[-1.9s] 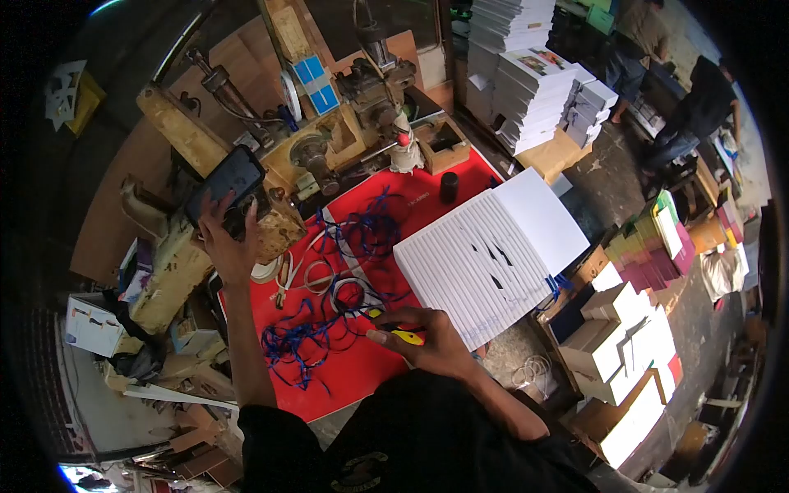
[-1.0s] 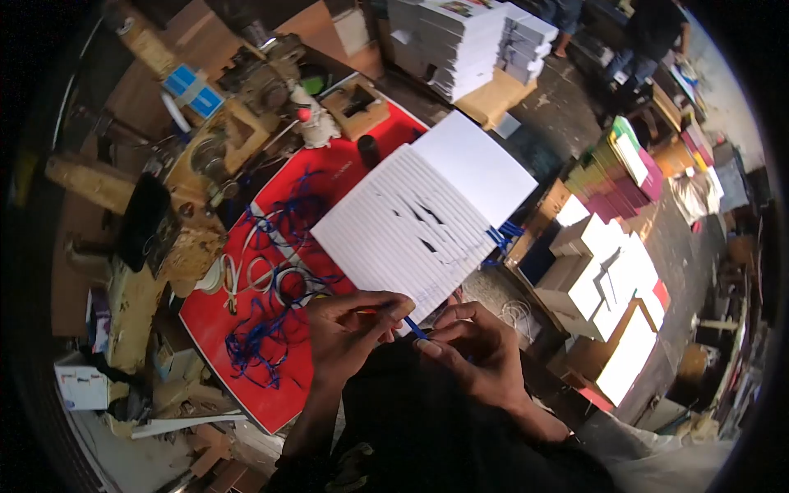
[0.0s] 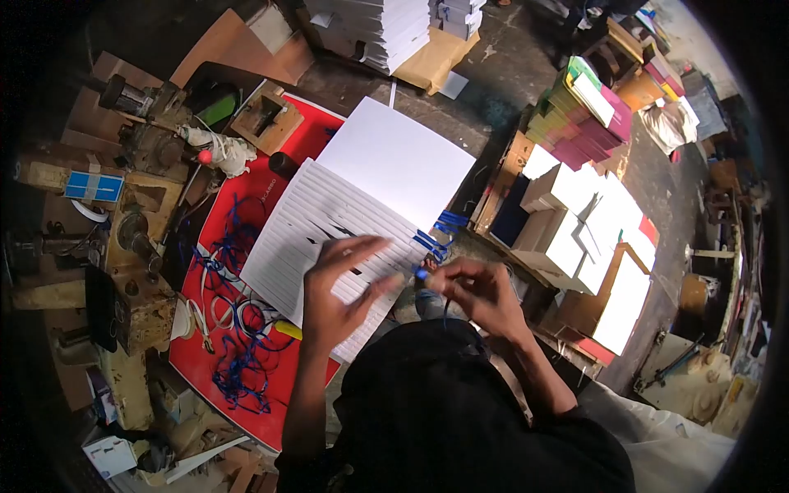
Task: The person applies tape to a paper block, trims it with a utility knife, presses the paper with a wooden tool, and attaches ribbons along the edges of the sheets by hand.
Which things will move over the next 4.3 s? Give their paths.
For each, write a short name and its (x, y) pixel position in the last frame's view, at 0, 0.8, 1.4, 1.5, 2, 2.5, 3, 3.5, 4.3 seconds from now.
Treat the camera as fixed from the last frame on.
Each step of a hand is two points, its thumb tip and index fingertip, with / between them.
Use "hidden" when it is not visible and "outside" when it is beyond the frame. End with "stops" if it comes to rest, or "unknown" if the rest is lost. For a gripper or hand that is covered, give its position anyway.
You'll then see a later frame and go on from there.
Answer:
blue ribbon strip: (425, 276) (424, 250) stops
blue ribbon strip: hidden hidden hidden hidden hidden (215, 318) (298, 265) (395, 290) (536, 311)
blue ribbon strip: hidden hidden hidden hidden hidden hidden (276, 260) (335, 220) (331, 255)
blue ribbon strip: hidden hidden hidden hidden hidden hidden hidden (274, 216) (294, 243)
left hand: (392, 275)/(387, 244) (405, 243)/(390, 224) (402, 247)/(389, 226) (404, 246)/(391, 225) (261, 316)/(258, 305) (213, 315)/(210, 313) (284, 291)/(276, 283) (319, 235)/(311, 230) (345, 255)/(339, 230)
right hand: (435, 284)/(432, 282) (435, 256)/(430, 251) (427, 249)/(434, 253) (433, 251)/(433, 251) (455, 258)/(456, 246) (399, 321)/(389, 308) (313, 252)/(305, 252) (539, 290)/(541, 281) (604, 283)/(595, 281)

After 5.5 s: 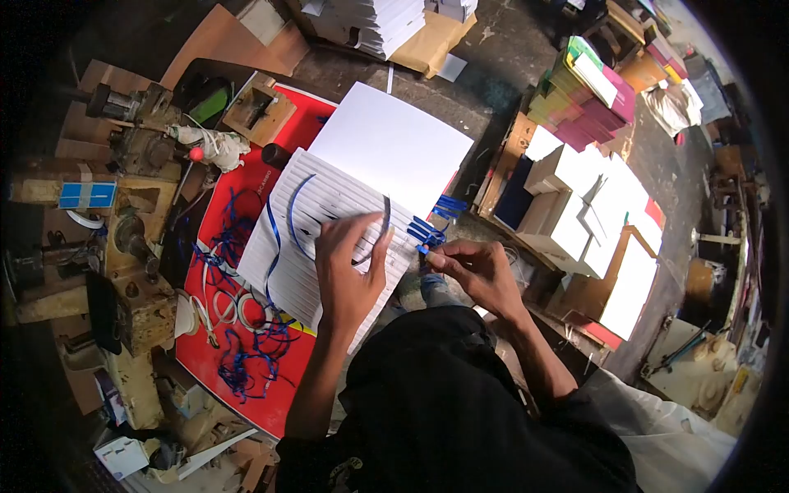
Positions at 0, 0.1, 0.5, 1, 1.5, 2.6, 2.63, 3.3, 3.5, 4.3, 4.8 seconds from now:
blue ribbon strip: (423, 250) (419, 246) (411, 240) stops
blue ribbon strip: (292, 219) (292, 219) (292, 219) (292, 219) (292, 219) (416, 252) (416, 253) (413, 248) (413, 246) (400, 254) (400, 254)
blue ribbon strip: (276, 240) (276, 240) (276, 240) (276, 240) (276, 240) (276, 240) (276, 240) (276, 240) (276, 240) (377, 311) (352, 366)
left hand: (390, 237)/(378, 217) (382, 229)/(363, 206) (387, 228)/(361, 205) (401, 239)/(363, 202) (399, 237)/(363, 197) (375, 249)/(371, 234) (375, 248)/(371, 234) (396, 249)/(378, 229) (395, 248)/(380, 227) (412, 355)/(408, 347) (319, 359)/(315, 344)
right hand: (434, 261)/(433, 260) (431, 253)/(430, 256) (423, 251)/(425, 251) (427, 248)/(426, 248) (428, 244)/(429, 248) (427, 260)/(429, 265) (427, 259)/(428, 263) (422, 256)/(421, 257) (420, 252)/(424, 257) (428, 316)/(421, 307) (403, 334)/(384, 317)

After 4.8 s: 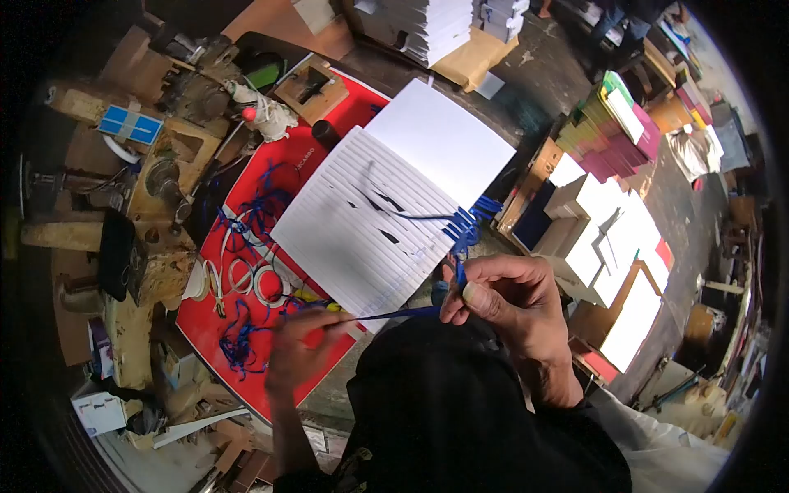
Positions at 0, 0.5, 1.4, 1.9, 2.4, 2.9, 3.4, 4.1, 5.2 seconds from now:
blue ribbon strip: (425, 311) (311, 344) (492, 360) (463, 261) (451, 243) stops
left hand: (348, 331)/(345, 315) (292, 324)/(316, 321) (266, 293)/(262, 294) (397, 238)/(391, 215) (420, 221)/(421, 206) (438, 235)/(424, 206) (432, 234)/(420, 203) (324, 277)/(314, 281) (357, 366)/(356, 334)
right hand: (467, 292)/(447, 277) (306, 389)/(295, 380) (579, 352)/(579, 334) (471, 261)/(469, 262) (458, 248)/(457, 252) (458, 247)/(456, 249) (457, 246)/(458, 246) (463, 260)/(464, 249) (347, 324)/(340, 315)

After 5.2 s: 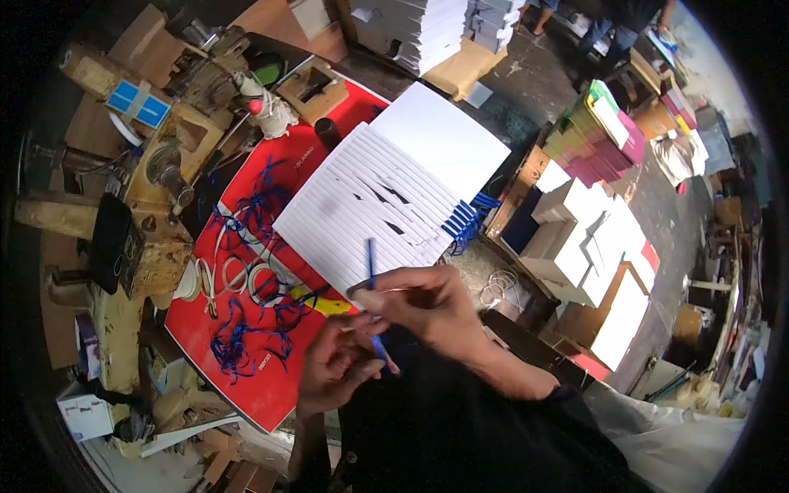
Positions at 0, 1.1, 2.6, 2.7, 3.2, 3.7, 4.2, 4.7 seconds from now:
blue ribbon strip: (374, 308) (449, 243) (445, 236) (445, 236) (445, 236) hidden hidden hidden
bunch of blue ribbons: hidden hidden hidden (293, 305) (272, 299) (271, 284) (307, 178) (253, 263)
left hand: (369, 352)/(368, 319) (418, 229)/(418, 213) (323, 231)/(309, 218) (278, 266)/(269, 259) (272, 294)/(267, 291) (283, 299)/(291, 294) (237, 305)/(248, 313) (273, 264)/(237, 210)
right hand: (366, 301)/(356, 295) (460, 251)/(456, 256) (477, 255)/(476, 250) (490, 257)/(489, 259) (425, 287)/(405, 273) (278, 267)/(265, 258) (354, 164)/(351, 150) (255, 244)/(255, 231)

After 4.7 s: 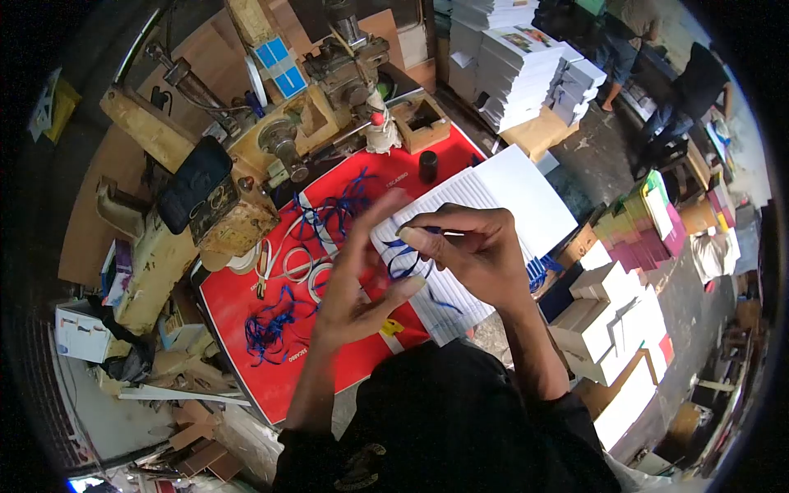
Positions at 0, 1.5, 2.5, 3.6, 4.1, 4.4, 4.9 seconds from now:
bunch of blue ribbons: (409, 253) (410, 235) (391, 247) (293, 201) (417, 239) (408, 238) (415, 238)
left hand: (415, 260)/(393, 204) (403, 222)/(400, 235) (379, 250)/(373, 245) (277, 188)/(281, 188) (417, 245)/(417, 246) (386, 213)/(399, 226) (391, 235)/(400, 230)
right hand: (409, 238)/(406, 228) (440, 244)/(440, 232) (441, 295)/(431, 271) (487, 329)/(471, 320) (436, 232)/(428, 226) (434, 238)/(434, 224) (537, 184)/(530, 200)

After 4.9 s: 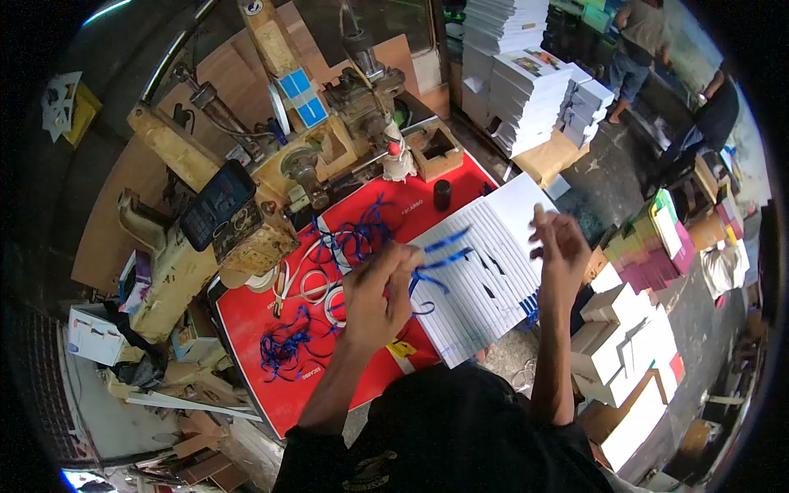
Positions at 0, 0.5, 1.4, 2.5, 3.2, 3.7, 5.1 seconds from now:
bunch of blue ribbons: (429, 265) (461, 269) (476, 300) stops
blue ribbon strip: hidden hidden (646, 234) (620, 292) (629, 321) (632, 322) (608, 324)
left hand: (406, 264)/(415, 259) (465, 256)/(470, 246) (362, 225)/(364, 223) (237, 231)/(207, 220) (224, 264)/(212, 249) (203, 241)/(168, 227) (227, 221)/(198, 203)
right hand: (542, 214)/(536, 230) (498, 252)/(487, 252) (689, 275)/(687, 250) (660, 308)/(654, 292) (647, 316)/(633, 312) (633, 334)/(623, 340) (608, 333)/(599, 338)

